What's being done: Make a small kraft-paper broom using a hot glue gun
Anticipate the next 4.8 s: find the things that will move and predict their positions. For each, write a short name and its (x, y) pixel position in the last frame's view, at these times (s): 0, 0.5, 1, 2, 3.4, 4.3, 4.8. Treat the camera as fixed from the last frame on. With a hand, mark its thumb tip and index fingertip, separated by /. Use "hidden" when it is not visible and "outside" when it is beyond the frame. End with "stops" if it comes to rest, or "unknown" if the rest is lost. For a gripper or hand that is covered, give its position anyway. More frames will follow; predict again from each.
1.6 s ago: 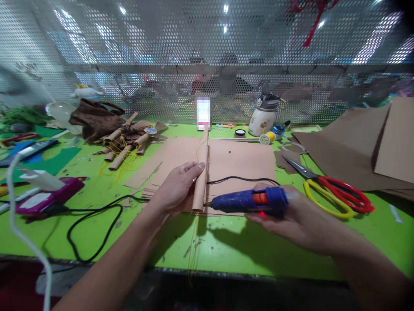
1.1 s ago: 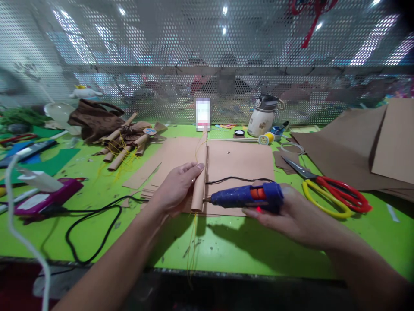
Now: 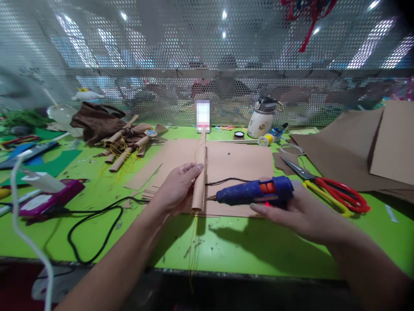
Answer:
blue hot glue gun: (259, 192) (250, 205) (264, 153) (240, 152) stops
kraft-paper broom with yellow string: (201, 173) (200, 173) (194, 165) (195, 161) (208, 159) (203, 162) (205, 165)
left hand: (209, 167)/(205, 173) (209, 168)/(205, 173) (203, 163)/(200, 168) (205, 163)/(202, 167) (216, 171)/(214, 166) (211, 171)/(212, 158) (215, 173)/(214, 169)
right hand: (252, 211)/(240, 202) (248, 222)/(250, 220) (257, 158)/(260, 157) (214, 185)/(216, 186) (214, 199)/(217, 191) (212, 208)/(215, 201) (212, 211)/(211, 189)

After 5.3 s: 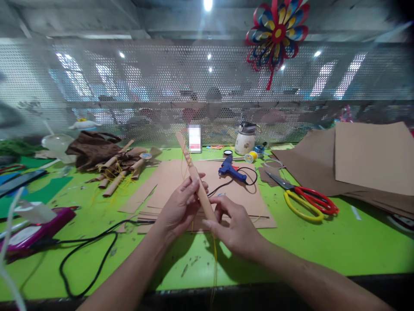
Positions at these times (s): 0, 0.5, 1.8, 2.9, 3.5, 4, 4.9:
kraft-paper broom with yellow string: (197, 181) (194, 186) (201, 183) (205, 179) (200, 178) (201, 182) (214, 188)
left hand: (199, 181)/(202, 178) (195, 181)/(197, 176) (208, 185)/(210, 187) (218, 194)/(222, 193) (207, 186)/(210, 179) (205, 186)/(211, 182) (215, 199)/(226, 189)
right hand: (208, 224)/(204, 206) (205, 230)/(202, 211) (209, 221)/(206, 209) (214, 205)/(219, 206) (228, 192)/(228, 191) (232, 195)/(241, 215) (229, 186)/(231, 189)

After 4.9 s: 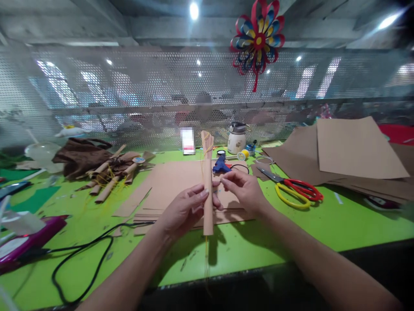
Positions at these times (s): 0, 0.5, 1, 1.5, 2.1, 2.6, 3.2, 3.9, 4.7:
kraft-paper broom with yellow string: (208, 183) (217, 188) (218, 192) (218, 193) (209, 184) (192, 174) (190, 175) (192, 176) (185, 175)
left hand: (209, 193)/(219, 184) (215, 201)/(227, 197) (217, 204)/(229, 202) (220, 206)/(230, 200) (210, 192)/(219, 189) (201, 183)/(201, 180) (202, 183)/(199, 181) (201, 182)/(199, 181) (197, 181)/(194, 180)
right hand: (222, 180)/(223, 183) (225, 177)/(223, 189) (222, 183)/(220, 195) (220, 185)/(223, 197) (227, 183)/(229, 187) (207, 208)/(208, 208) (204, 213)/(211, 208) (206, 212)/(214, 211) (213, 207)/(207, 192)

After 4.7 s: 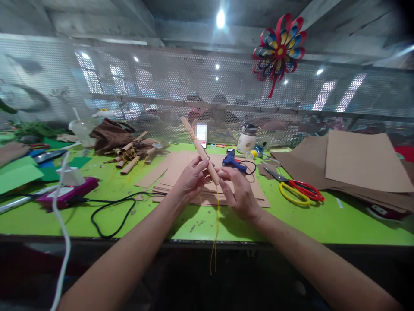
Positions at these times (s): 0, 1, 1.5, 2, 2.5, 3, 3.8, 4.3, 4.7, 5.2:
kraft-paper broom with yellow string: (202, 154) (201, 153) (202, 152) (198, 153) (197, 158) (201, 154) (212, 154) (203, 160) (194, 160) (195, 160)
left hand: (211, 162)/(208, 161) (212, 163)/(210, 161) (211, 161)/(211, 159) (201, 156)/(206, 158) (210, 161)/(213, 166) (213, 168)/(218, 167) (183, 151)/(183, 159) (200, 155)/(202, 158) (192, 156)/(196, 154) (193, 153)/(197, 156)
right hand: (223, 183)/(219, 169) (220, 177)/(218, 183) (217, 179)/(219, 191) (219, 181)/(217, 196) (219, 182)/(216, 195) (220, 179)/(215, 194) (233, 170)/(235, 176) (222, 181)/(224, 186) (221, 186)/(215, 179) (232, 186)/(228, 179)

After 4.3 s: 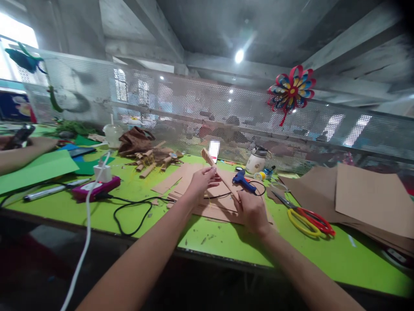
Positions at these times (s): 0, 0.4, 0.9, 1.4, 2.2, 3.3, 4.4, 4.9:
kraft-paper broom with yellow string: (220, 175) (211, 173) (213, 173) (219, 177) (224, 176) (225, 180) (224, 182) (232, 175)
left hand: (218, 169)/(219, 173) (210, 170)/(214, 168) (212, 167)/(215, 170) (219, 171)/(220, 174) (226, 174)/(230, 175) (226, 175)/(233, 177) (228, 184)/(233, 181) (234, 183)/(236, 184)
right hand: (236, 197)/(237, 203) (235, 202)/(230, 194) (247, 204)/(242, 197) (244, 190)/(232, 197) (231, 204)/(224, 203) (231, 205)/(224, 205) (246, 183)/(247, 193) (247, 149)/(248, 147)

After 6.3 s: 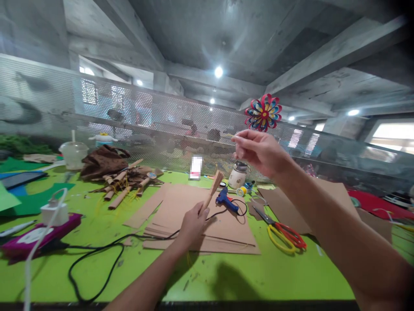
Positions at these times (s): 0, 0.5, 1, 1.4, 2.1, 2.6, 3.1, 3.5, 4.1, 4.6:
left hand: (210, 210)/(210, 210) (211, 204)/(209, 204) (216, 209)/(215, 208) (216, 210)/(217, 207) (215, 210)/(219, 211) (213, 209)/(218, 209) (209, 203)/(214, 200) (206, 200)/(212, 198) (208, 205)/(213, 215) (212, 204)/(215, 201)
right hand: (237, 141)/(238, 142) (312, 214)/(286, 205) (236, 180)/(237, 176) (240, 170)/(244, 173) (244, 173)/(246, 176) (230, 188)/(230, 194) (208, 225)/(212, 237) (217, 259)/(217, 263) (208, 203)/(201, 205) (209, 196)/(209, 202)

